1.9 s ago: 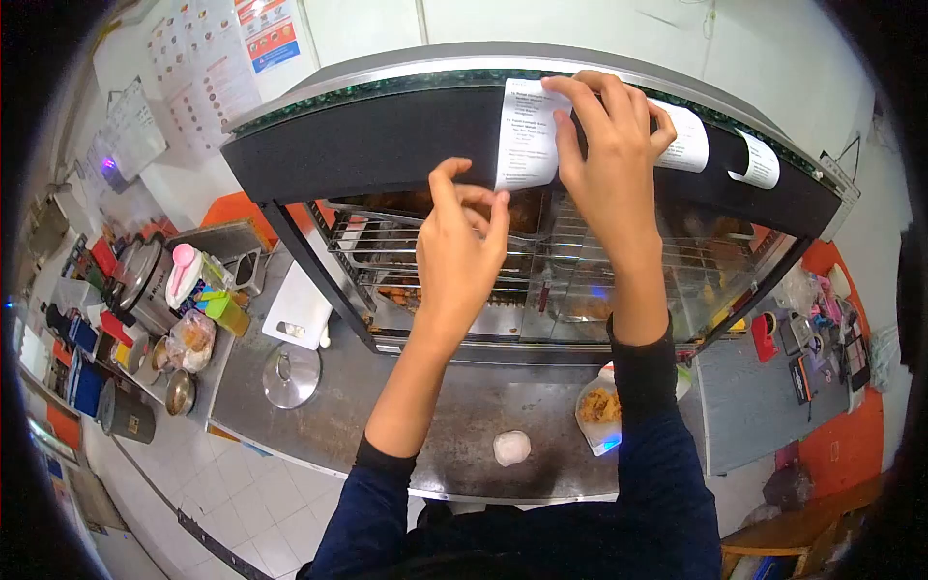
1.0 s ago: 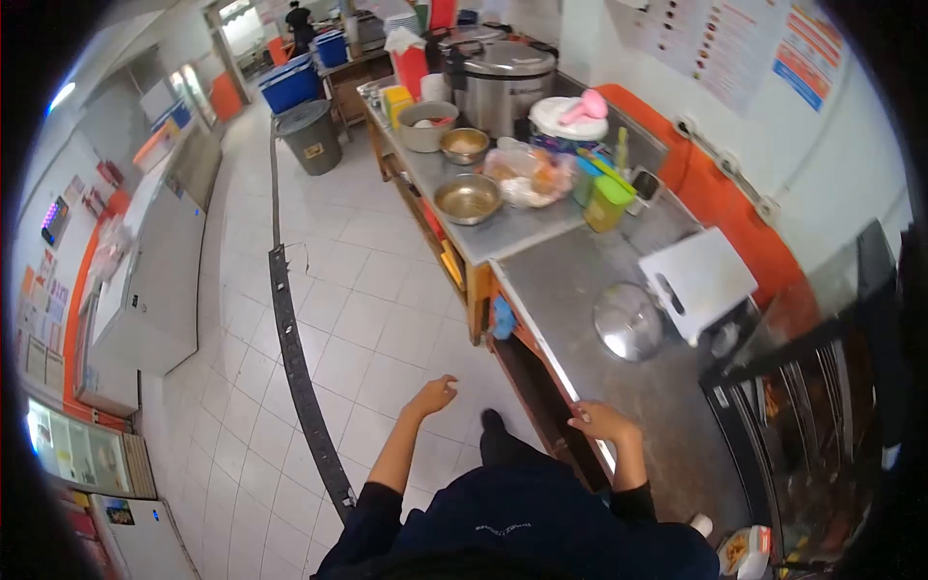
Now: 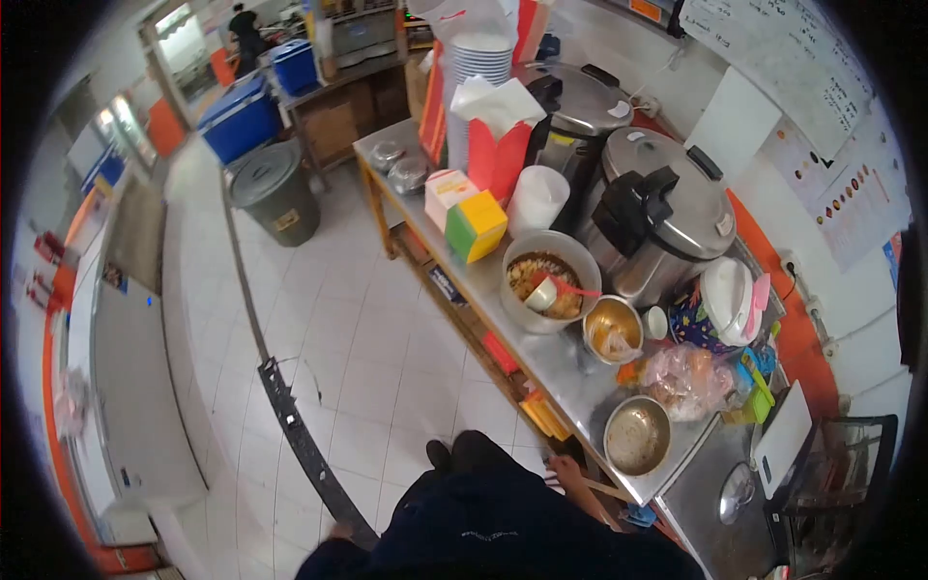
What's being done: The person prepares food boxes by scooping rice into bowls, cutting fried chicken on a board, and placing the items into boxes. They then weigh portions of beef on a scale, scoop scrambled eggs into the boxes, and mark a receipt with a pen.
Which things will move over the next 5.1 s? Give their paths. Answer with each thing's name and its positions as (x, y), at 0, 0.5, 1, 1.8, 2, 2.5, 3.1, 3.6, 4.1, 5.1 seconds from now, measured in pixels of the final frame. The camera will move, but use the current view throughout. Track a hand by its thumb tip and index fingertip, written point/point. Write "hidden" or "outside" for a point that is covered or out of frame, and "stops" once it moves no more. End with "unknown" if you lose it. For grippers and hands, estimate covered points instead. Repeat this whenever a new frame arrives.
white paper bowl: hidden hidden hidden outside (615, 30) (583, 361) stops
round plastic divider tray: hidden hidden hidden hidden hidden hidden (544, 175) (543, 178) (543, 180) (592, 366)
left hand: (346, 516)/(342, 515) (393, 175)/(396, 173) (427, 27)/(430, 26) (458, 48)/(457, 26) (457, 38)/(452, 23) (476, 159)/(482, 150) (510, 208)/(515, 188) (515, 201)/(521, 180) (508, 200)/(521, 182) (518, 210)/(532, 192)
right hand: (550, 458)/(548, 460) (468, 184)/(466, 174) (437, 4)/(444, 7) outside outside (562, 351)/(578, 350) (529, 190)/(529, 191) (527, 190)/(533, 188) (529, 191)/(534, 186) (560, 363)/(568, 365)

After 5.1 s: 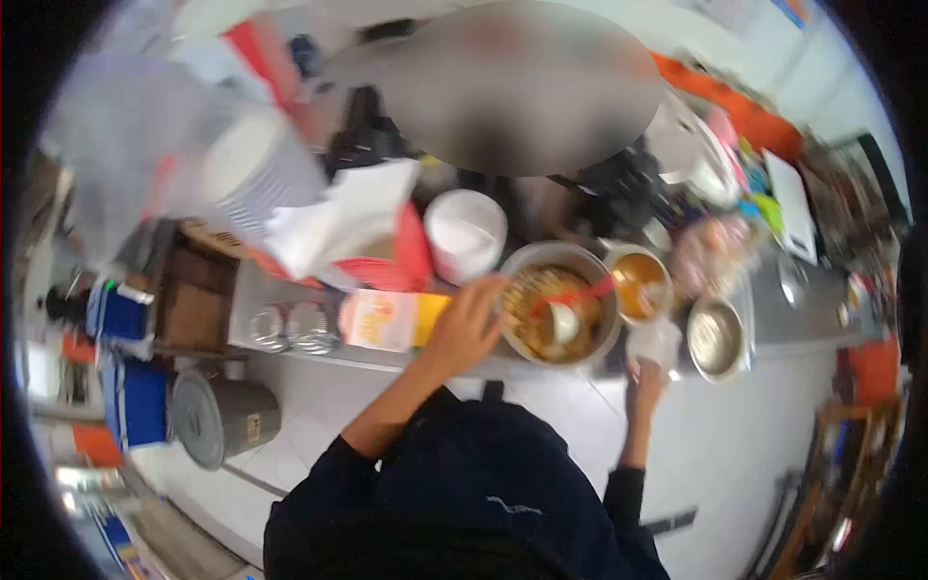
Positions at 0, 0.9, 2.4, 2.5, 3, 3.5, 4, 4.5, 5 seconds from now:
white and navy takeout box: hidden hidden (381, 0) (400, 8) (397, 24) stops
stack of paper bowls in a plastic sleeve: (254, 174) (254, 174) (254, 174) (254, 174) (254, 174) (247, 169) (232, 153) (231, 155) (246, 161)
left hand: (505, 320)/(498, 284) (242, 259)/(227, 228) outside outside (557, 306)/(544, 284) (252, 193)/(240, 169) (227, 169)/(226, 156) (231, 174)/(222, 151) (400, 120)/(388, 70)
right hand: (632, 368)/(640, 363) (293, 36)/(312, 46) outside outside outside (288, 20)/(286, 6) (270, 34)/(272, 30) outside unknown

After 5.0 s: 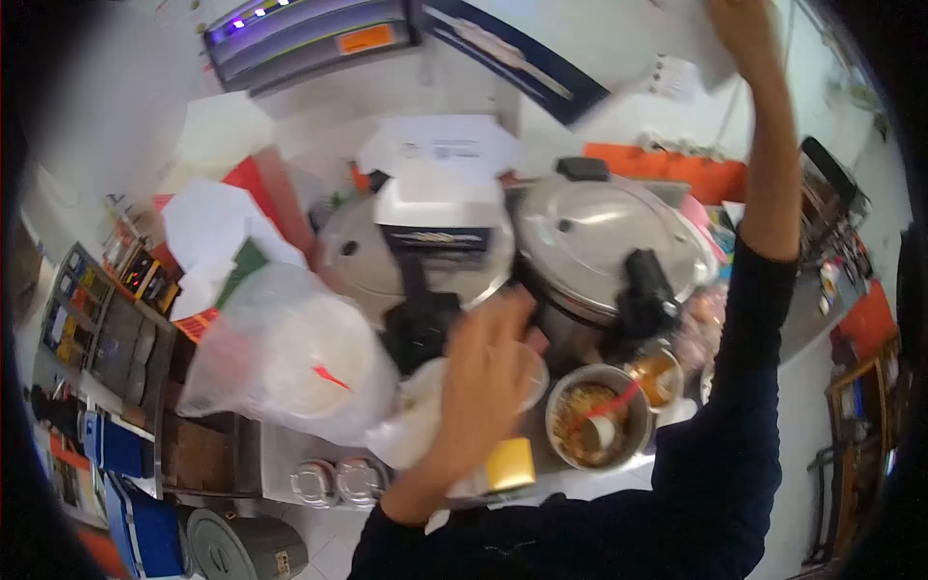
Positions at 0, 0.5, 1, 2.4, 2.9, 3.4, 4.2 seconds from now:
white and navy takeout box: (438, 196) (438, 145) (792, 340) (769, 310) stops
white and navy takeout box: (558, 51) (808, 490) (796, 425) (756, 358) stops
large steel rice cooker lid: (602, 244) (602, 244) (602, 244) (614, 223) (600, 144) (602, 146) (615, 240)
paper-wrapped rice ball: hidden hidden hidden hidden (575, 227) (616, 237) (740, 363)
left hand: (534, 346)/(520, 299) (496, 193)/(476, 177) (805, 371)/(800, 366) (709, 221)/(676, 206) (697, 90)/(651, 70) (707, 100)/(666, 82) (738, 317)/(732, 308)
right hand: outside (851, 501)/(854, 497) (835, 429)/(836, 428) (740, 362)/(738, 362) (613, 253)/(581, 245) (652, 258)/(624, 224) (736, 362)/(743, 349)

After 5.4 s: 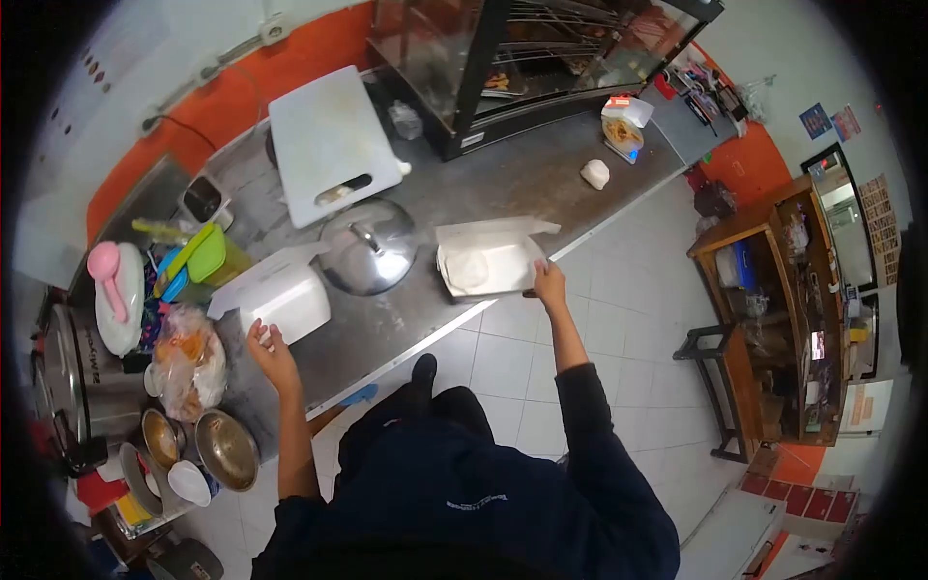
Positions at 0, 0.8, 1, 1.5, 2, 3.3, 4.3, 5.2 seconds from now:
white paper bowl: (190, 483) (190, 483) (190, 483) (190, 483) (190, 483) (209, 539) (249, 386) (236, 378)
round plastic divider tray: (187, 483) (187, 483) (187, 483) (187, 483) (187, 483) (208, 535) (401, 263) (384, 249)
white and navy takeout box: (283, 302) (283, 300) (295, 305) (291, 338) (280, 345) stops
white and navy takeout box: (490, 261) (497, 201) stops
paper-wrapped rice ball: (467, 270) (479, 215) (479, 215) (479, 215) (479, 215) (479, 215) (479, 215) hidden
paper-wrapped rice ball: (594, 174) (612, 168) (509, 204) (286, 347) stops
round steel pot lid: (368, 246) (368, 246) (368, 246) (368, 246) (380, 260) (138, 485) stops
left hand: (272, 332)/(259, 324) (269, 347)/(256, 344) (282, 357)/(270, 349) (275, 386)/(269, 378) (245, 494)/(250, 483) (220, 552)/(213, 545) (254, 408)/(237, 401) (202, 491)/(217, 485)
right hand: (533, 260)/(540, 261) (625, 162)/(610, 153) (539, 201)/(504, 175) (301, 305)/(298, 283) (355, 229)/(366, 220) (125, 496)/(118, 487) (411, 272)/(420, 275) (113, 288)/(117, 265)

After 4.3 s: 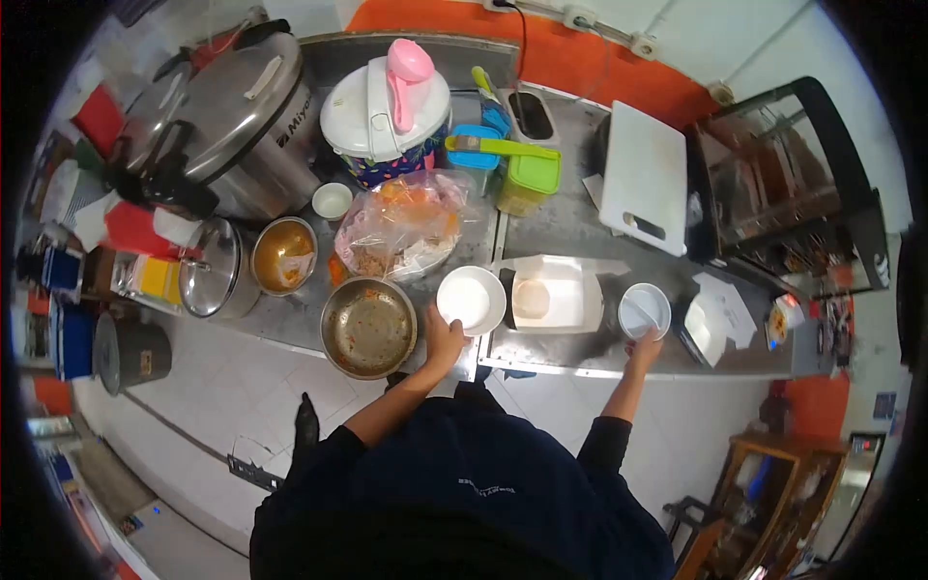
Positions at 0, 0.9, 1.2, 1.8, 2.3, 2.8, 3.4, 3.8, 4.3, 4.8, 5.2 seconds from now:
round plastic divider tray: (644, 310) (637, 290) stops
pink rice scoop: (406, 72) (407, 64) (420, 68) (388, 150) (406, 10) (356, 99) (351, 123) (358, 116) (363, 129) (365, 105) (346, 116)
small white rice cooker lid: (384, 110) (384, 110) (384, 110) (386, 88) (369, 13) stops
left hand: (460, 321)/(437, 299) (310, 345)/(325, 349) (293, 227)/(267, 210) (371, 69)/(361, 44) (318, 141)/(295, 126) (329, 164)/(318, 134) (342, 157)/(319, 136) (347, 159)/(315, 134) stops
right hand: (655, 324)/(650, 329) (403, 92)/(422, 79) (439, 104)/(445, 89) (421, 171)/(412, 160) (405, 21)/(403, 22) (381, 90)/(375, 84) (368, 123)/(374, 128) (383, 103)/(375, 97) (388, 125)/(381, 124) (390, 104)/(388, 106) (367, 108)/(363, 99)

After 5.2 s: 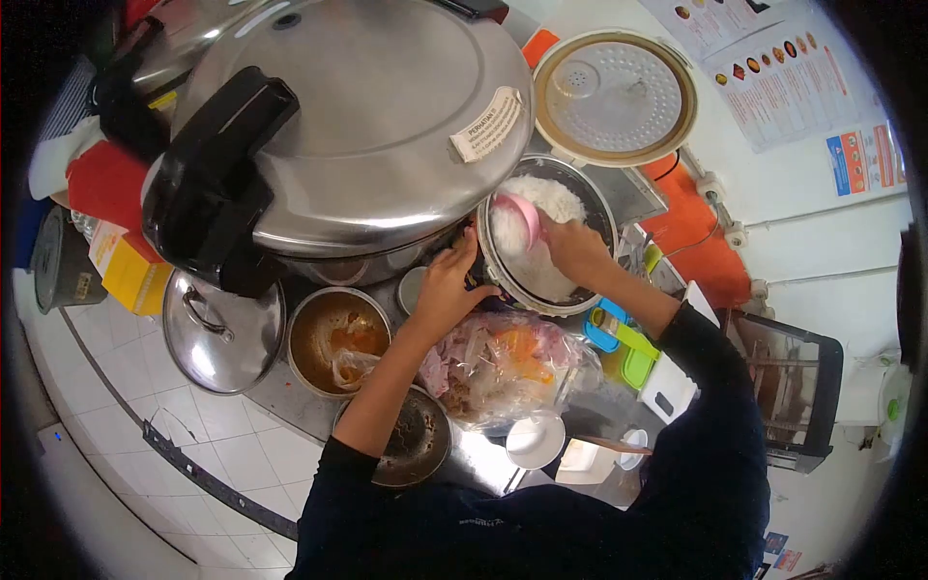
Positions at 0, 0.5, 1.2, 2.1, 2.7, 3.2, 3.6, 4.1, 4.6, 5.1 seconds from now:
pink rice scoop: (516, 223) (520, 229) (619, 224) (552, 443) (568, 458) (549, 463) (557, 467) (662, 374) (616, 237) (616, 237)
small white rice cooker lid: (613, 99) (613, 99) (613, 99) (613, 99) (613, 99) (615, 103) (598, 99) (553, 231) stops
left hand: (498, 294)/(473, 224) (498, 297)/(474, 230) (509, 327)/(491, 299) (495, 442)/(496, 417) (520, 486)/(518, 480) (705, 66)/outside (682, 74)/(656, 32) (552, 335)/(564, 294) (507, 503)/(489, 495) (505, 459)/(501, 440)
right hand: (548, 233)/(542, 209) (539, 256)/(530, 255) (623, 254)/(608, 251) (553, 472)/(566, 448) (576, 487)/(592, 457) (553, 483)/(560, 460) (565, 483)/(567, 459) (645, 418)/(653, 389) (672, 351)/(701, 327) (623, 468)/(629, 467)

